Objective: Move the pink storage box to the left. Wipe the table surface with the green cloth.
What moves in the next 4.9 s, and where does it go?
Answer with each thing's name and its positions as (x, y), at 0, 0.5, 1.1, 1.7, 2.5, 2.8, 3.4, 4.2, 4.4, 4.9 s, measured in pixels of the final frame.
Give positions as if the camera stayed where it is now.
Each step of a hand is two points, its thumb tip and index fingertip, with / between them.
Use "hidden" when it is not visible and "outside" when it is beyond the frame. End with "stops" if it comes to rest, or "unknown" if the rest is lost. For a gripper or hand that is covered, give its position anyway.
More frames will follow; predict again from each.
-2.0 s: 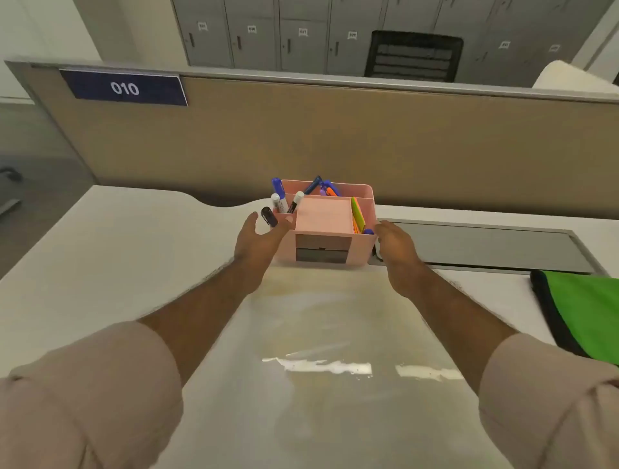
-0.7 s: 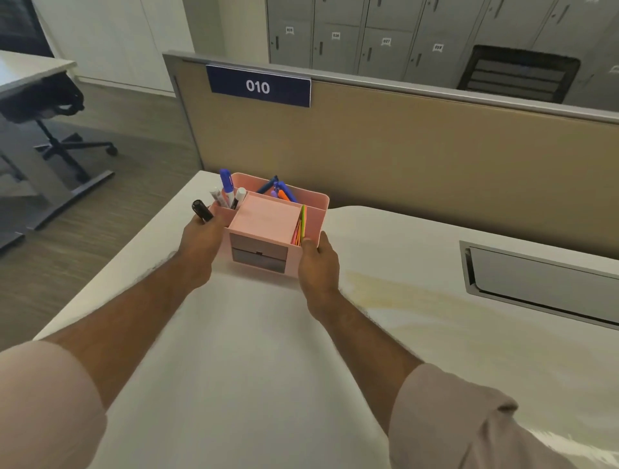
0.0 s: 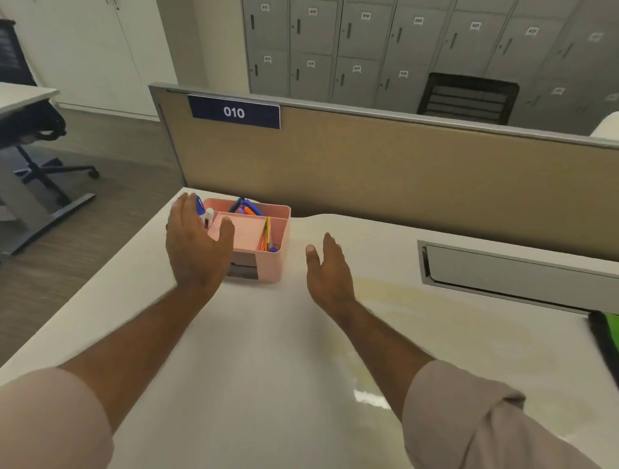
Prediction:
green cloth with black trim: (608, 338) (608, 338) (608, 338) (617, 375) (541, 363) (483, 345) (396, 311) (328, 320) (322, 347) (318, 390)
left hand: (225, 216)/(192, 195) (404, 268)/(375, 228) (595, 334)/(555, 283) outside (589, 347)/(572, 320) (520, 327)/(503, 303) (403, 292)/(398, 267) (326, 312)/(314, 282) (325, 344)/(305, 308) (323, 378)/(311, 341)
right hand: (311, 246)/(328, 233) (468, 284)/(481, 259) outside outside (549, 362)/(567, 321) (491, 346)/(505, 304) (391, 309)/(398, 272) (315, 339)/(318, 291) (310, 376)/(309, 318) (325, 389)/(323, 344)

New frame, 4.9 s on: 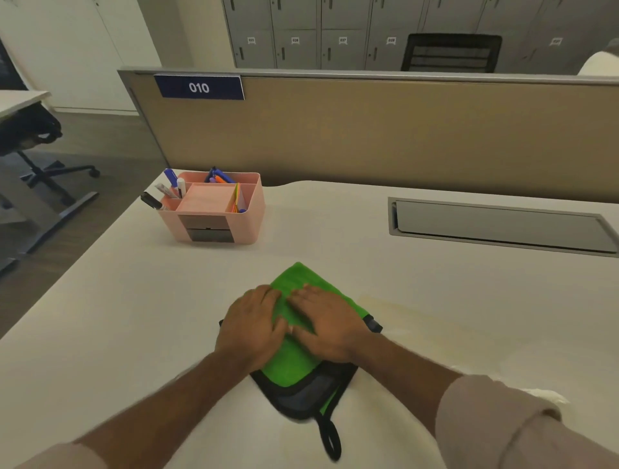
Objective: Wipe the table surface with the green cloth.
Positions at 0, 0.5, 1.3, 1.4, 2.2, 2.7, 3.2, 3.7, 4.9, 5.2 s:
green cloth with black trim: (300, 338) (295, 355) outside (322, 462) (359, 327) (407, 427) outside (458, 466) (571, 416) outside
left hand: (286, 314)/(279, 287) (282, 327)/(277, 296) (305, 444)/(281, 400) (309, 420)/(286, 381) (363, 302)/(339, 274) (406, 401)/(378, 353) outside/(407, 440) (431, 434)/(419, 383) (552, 383)/(538, 344) (584, 462)/(558, 404)
right hand: (288, 324)/(289, 288) (286, 334)/(287, 297) (309, 452)/(293, 394) (312, 426)/(298, 373) (358, 308)/(350, 275) (402, 392)/(379, 349) outside/(427, 420) (440, 429)/(425, 377) (570, 392)/(558, 351) (592, 468)/(574, 411)

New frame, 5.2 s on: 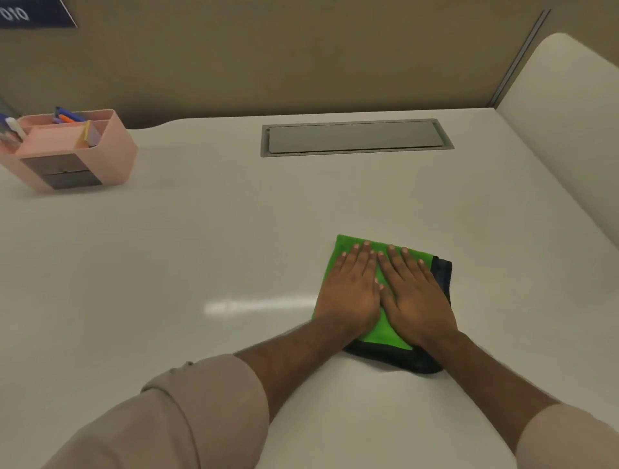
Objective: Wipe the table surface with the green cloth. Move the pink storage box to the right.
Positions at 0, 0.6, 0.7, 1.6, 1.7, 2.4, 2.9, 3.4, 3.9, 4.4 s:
green cloth with black trim: (387, 303) (298, 335) (268, 336) (198, 249) (210, 239) (323, 222) (344, 227) (312, 274) (282, 274) (281, 263)
left hand: (374, 281)/(368, 252) (260, 312)/(256, 283) (231, 312)/(228, 283) (166, 215)/(166, 196) (179, 205)/(179, 187) (307, 187)/(302, 169) (329, 193)/(321, 176) (285, 245)/(281, 225) (251, 245)/(249, 221) (124, 193)/(114, 177)
right hand: (380, 284)/(380, 254) (267, 309)/(267, 274) (236, 310)/(238, 274) (172, 216)/(176, 195) (184, 207)/(188, 187) (313, 188)/(313, 168) (335, 197)/(333, 176) (289, 239)/(289, 214) (248, 241)/(253, 214) (148, 179)/(170, 164)

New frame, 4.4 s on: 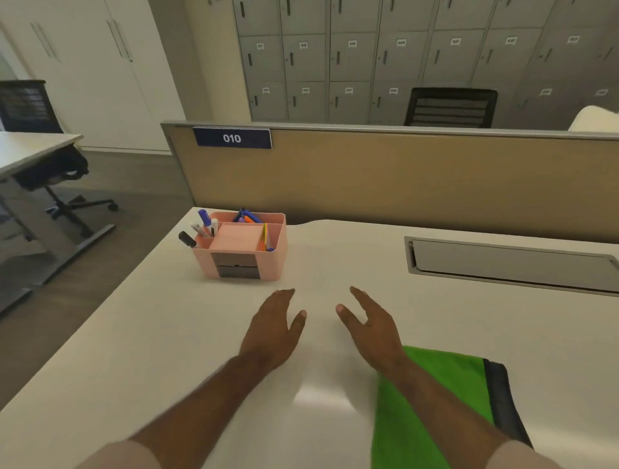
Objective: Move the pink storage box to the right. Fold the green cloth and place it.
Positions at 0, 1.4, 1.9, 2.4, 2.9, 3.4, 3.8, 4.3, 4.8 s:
pink storage box with pens: (241, 247) (312, 225) (368, 238) stops
green cloth with black trim: (447, 411) (447, 411) (447, 411) (447, 411) (447, 411) (428, 418) (423, 416) (476, 384) (595, 344)
left hand: (299, 307)/(287, 285) (287, 223)/(275, 223) (342, 232)/(332, 232) (347, 232)/(328, 232) (382, 310)/(372, 301) (411, 407)/(380, 387) (409, 404)/(398, 404) (479, 373)/(464, 377) (600, 328)/(595, 337)
right hand: (333, 303)/(345, 283) (352, 225)/(346, 218) (407, 234)/(400, 231) (421, 240)/(410, 242) (462, 341)/(465, 324) (493, 432)/(513, 435) (499, 436)/(502, 436) (571, 397)/(594, 412) outside

